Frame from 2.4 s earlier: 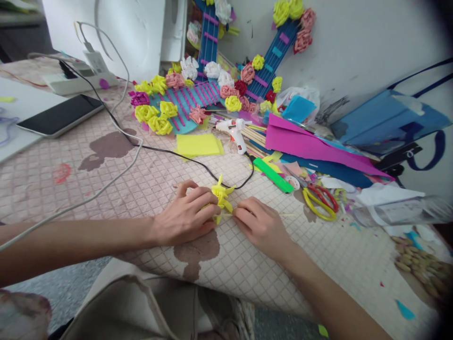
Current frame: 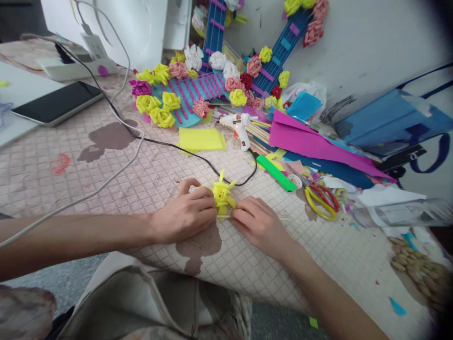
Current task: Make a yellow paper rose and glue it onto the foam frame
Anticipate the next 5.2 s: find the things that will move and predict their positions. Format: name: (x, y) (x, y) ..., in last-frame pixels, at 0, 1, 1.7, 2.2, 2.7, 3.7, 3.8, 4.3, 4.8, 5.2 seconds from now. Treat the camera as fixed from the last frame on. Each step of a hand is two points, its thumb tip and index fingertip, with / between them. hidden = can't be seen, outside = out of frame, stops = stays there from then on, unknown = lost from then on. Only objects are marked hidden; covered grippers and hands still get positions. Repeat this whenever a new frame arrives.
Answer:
yellow paper rose: (222, 195) (223, 194) (224, 195) (223, 194) (224, 195) (227, 197) (227, 197) (228, 198) stops
left hand: (216, 213)/(211, 221) (220, 215)/(213, 218) (221, 215)/(212, 219) (221, 215)/(213, 217) (221, 215)/(218, 216) (221, 213)/(222, 215) (222, 211)/(220, 216) (222, 211)/(222, 214) (225, 210)/(222, 212) (225, 208)/(222, 209)
right hand: (234, 220)/(233, 222) (227, 218)/(227, 222) (226, 218)/(227, 222) (228, 220)/(224, 222) (227, 217)/(227, 223) (231, 217)/(228, 222) (232, 217)/(228, 221) (233, 216)/(229, 219) (234, 214)/(232, 217) (237, 213)/(235, 220)

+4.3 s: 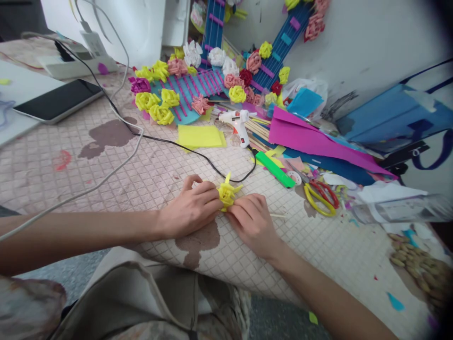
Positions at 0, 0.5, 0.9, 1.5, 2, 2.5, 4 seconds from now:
yellow paper rose: (226, 194) (229, 193) (230, 193) (229, 193) (229, 193) (219, 184) (212, 191)
wooden skewer: (243, 212) (247, 212) (248, 213) (254, 210) (287, 214) (278, 181) (259, 173)
white hot glue gun: (238, 123) (238, 123) (238, 123) (238, 123) (238, 123) (238, 123) (275, 189)
left hand: (220, 207)/(221, 209) (223, 205)/(220, 208) (223, 203)/(221, 205) (221, 200)/(220, 202) (219, 198)/(216, 202) (208, 190)/(209, 196) (199, 195)/(202, 203)
right hand: (232, 212)/(228, 215) (232, 210)/(231, 213) (235, 209)/(234, 216) (242, 211)/(242, 205) (285, 219)/(282, 217) (278, 189)/(275, 190) (266, 200)/(270, 193)

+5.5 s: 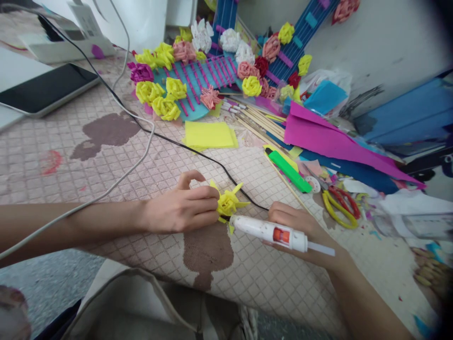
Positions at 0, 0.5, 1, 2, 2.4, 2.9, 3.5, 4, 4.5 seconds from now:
yellow paper rose: (227, 203) (229, 203) (230, 198) stops
white hot glue gun: (271, 233) (280, 236) (266, 181) (251, 119) stops
left hand: (214, 213)/(214, 217) (219, 213)/(216, 214) (222, 208)/(215, 210) (220, 206)/(217, 208) (221, 206)/(218, 207) (221, 206)/(217, 208) (223, 207)/(217, 206) (218, 203)/(223, 194) (217, 203)/(225, 193)
right hand: (267, 238)/(278, 239) (274, 237)/(269, 235) unknown

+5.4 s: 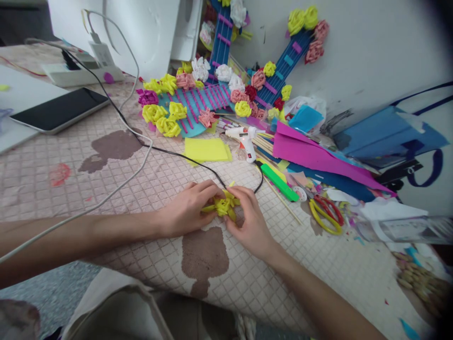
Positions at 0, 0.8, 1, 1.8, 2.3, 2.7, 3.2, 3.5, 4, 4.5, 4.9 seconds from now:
wooden skewer: (281, 200) (281, 200) (281, 200) (281, 200) (281, 200) (284, 195) (295, 197) (303, 192) (273, 199) (267, 200) (266, 201)
right hand: (230, 216)/(227, 188) (230, 217)/(226, 189) (229, 217)/(226, 190) (250, 202)/(251, 182) (279, 194)/(278, 193) (278, 194)/(278, 195) (290, 206)/(286, 204) (288, 195)/(282, 192) (259, 202)/(253, 201) (256, 204)/(250, 199) (256, 204)/(250, 199)

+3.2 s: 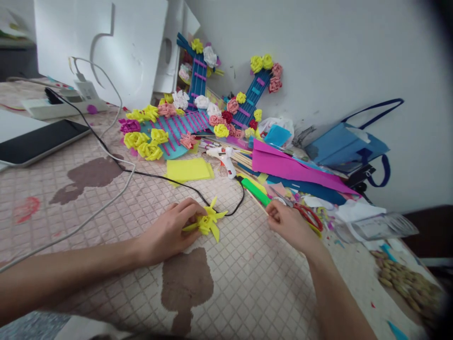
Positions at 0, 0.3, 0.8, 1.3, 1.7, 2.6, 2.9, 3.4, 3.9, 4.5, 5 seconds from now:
yellow paper rose: (208, 221) (207, 222) (208, 222) (208, 221) (207, 221) (207, 221) (207, 220) (206, 218) (199, 230) (219, 223) (216, 223)
wooden skewer: (265, 210) (267, 205) (238, 215) (234, 216) (233, 217) (234, 218) (235, 217) (245, 217) (244, 213) (253, 201) (248, 222)
left hand: (196, 229)/(206, 220) (196, 229)/(206, 219) (197, 229)/(206, 220) (197, 229)/(207, 218) (196, 230)/(207, 217) (198, 233)/(208, 217) (198, 231)/(210, 212) (199, 230)/(210, 205) (190, 242)/(202, 214) (210, 233)/(225, 210) (210, 233)/(221, 210)
right hand: (271, 217)/(267, 216) (267, 207)/(262, 204) (240, 217)/(235, 216) (238, 219)/(232, 215) (238, 219)/(232, 214) (236, 219)/(232, 215) (235, 219)/(231, 215) (240, 216)/(237, 214) (233, 213)/(231, 209) (237, 197)/(237, 193) (242, 224)/(239, 223)

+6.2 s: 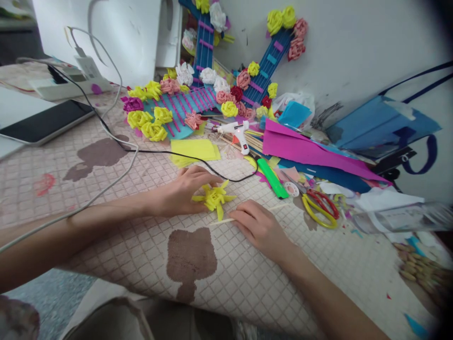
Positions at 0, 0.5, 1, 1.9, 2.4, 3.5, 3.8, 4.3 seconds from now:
yellow paper rose: (214, 197) (215, 198) (215, 197) (216, 200) (216, 201) (216, 205) (217, 206) (223, 215)
wooden skewer: (248, 215) (241, 225) (246, 224) (248, 219) (248, 219) (254, 200) (258, 199) (262, 198)
left hand: (209, 206)/(222, 185) (211, 208)/(221, 185) (211, 207)/(221, 184) (211, 209)/(223, 187) (209, 210)/(224, 188) (196, 219)/(205, 213) (203, 199)/(205, 190) (207, 214)/(209, 210)
right hand: (237, 220)/(229, 220) (228, 221)/(221, 221) (231, 220)/(226, 216) (238, 213)/(234, 213) (238, 214)/(234, 213) (248, 201)/(247, 201) (250, 202)/(251, 205) (254, 200)/(254, 197)

